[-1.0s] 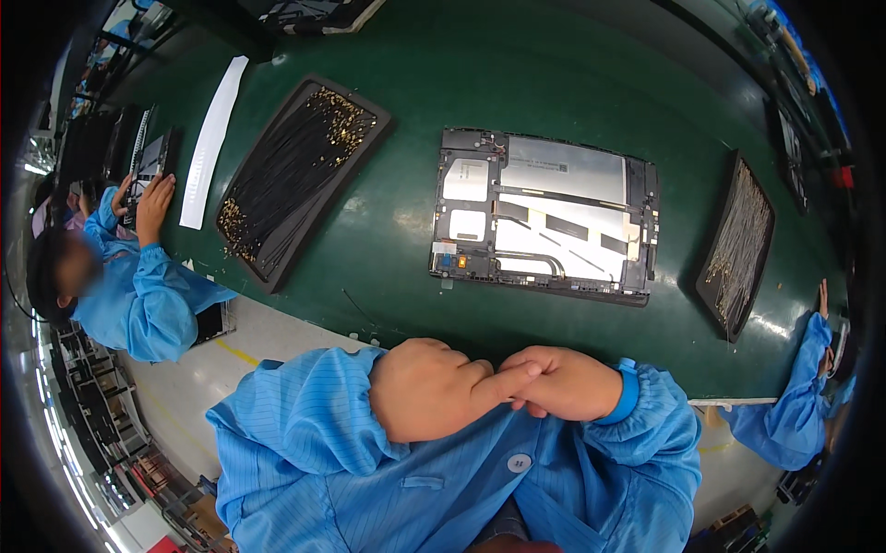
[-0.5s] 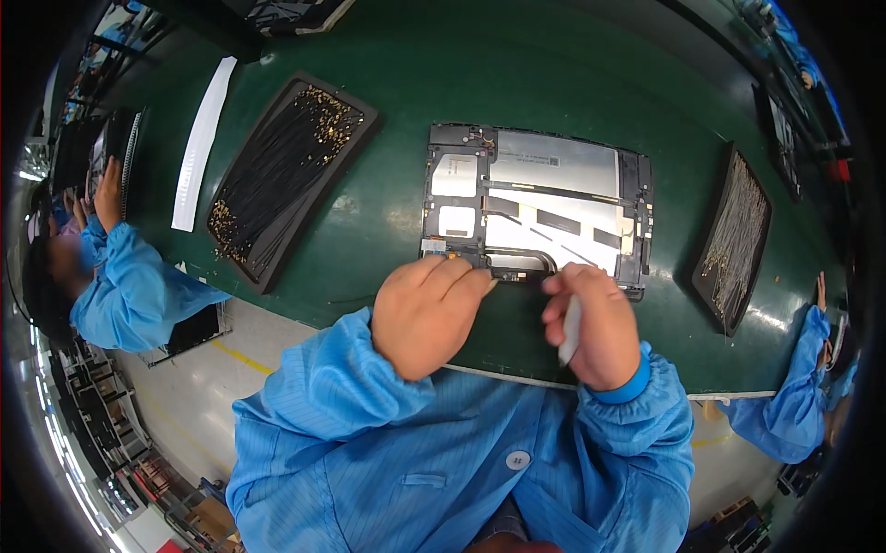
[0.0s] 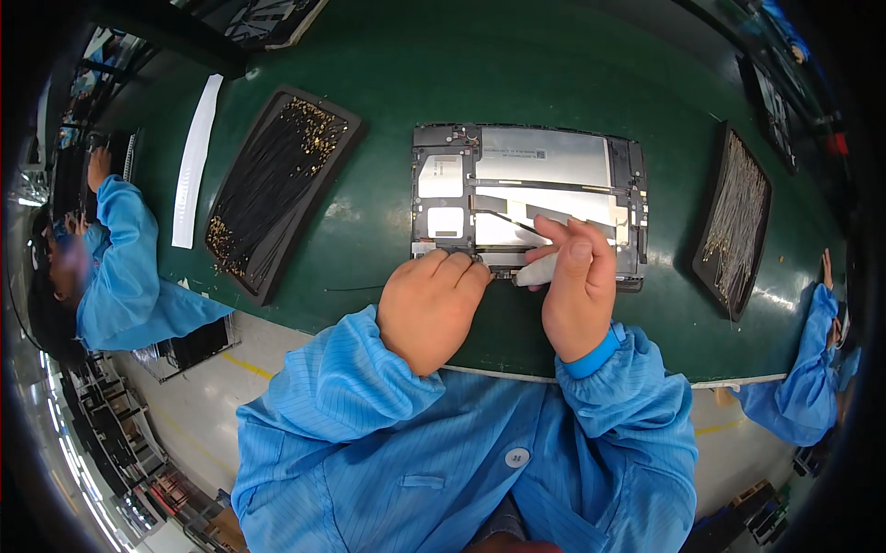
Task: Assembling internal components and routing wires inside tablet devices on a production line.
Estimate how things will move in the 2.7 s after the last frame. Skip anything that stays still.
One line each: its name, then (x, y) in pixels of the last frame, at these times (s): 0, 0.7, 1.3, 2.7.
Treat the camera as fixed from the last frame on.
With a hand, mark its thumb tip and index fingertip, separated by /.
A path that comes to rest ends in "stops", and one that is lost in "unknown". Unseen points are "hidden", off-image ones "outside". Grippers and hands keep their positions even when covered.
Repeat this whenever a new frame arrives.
small white glue bottle: (540, 270) (533, 264) hidden (544, 248)
thin black antenna cable: (365, 288) (365, 279) (362, 281) (466, 294)
left hand: (472, 289)/(481, 270) (480, 282)/(483, 275) (468, 290)/(476, 274) (477, 315)/(474, 323)
right hand: (575, 245)/(563, 220) (565, 249)/(559, 222) (470, 272)/(480, 267) (571, 189)/(547, 181)

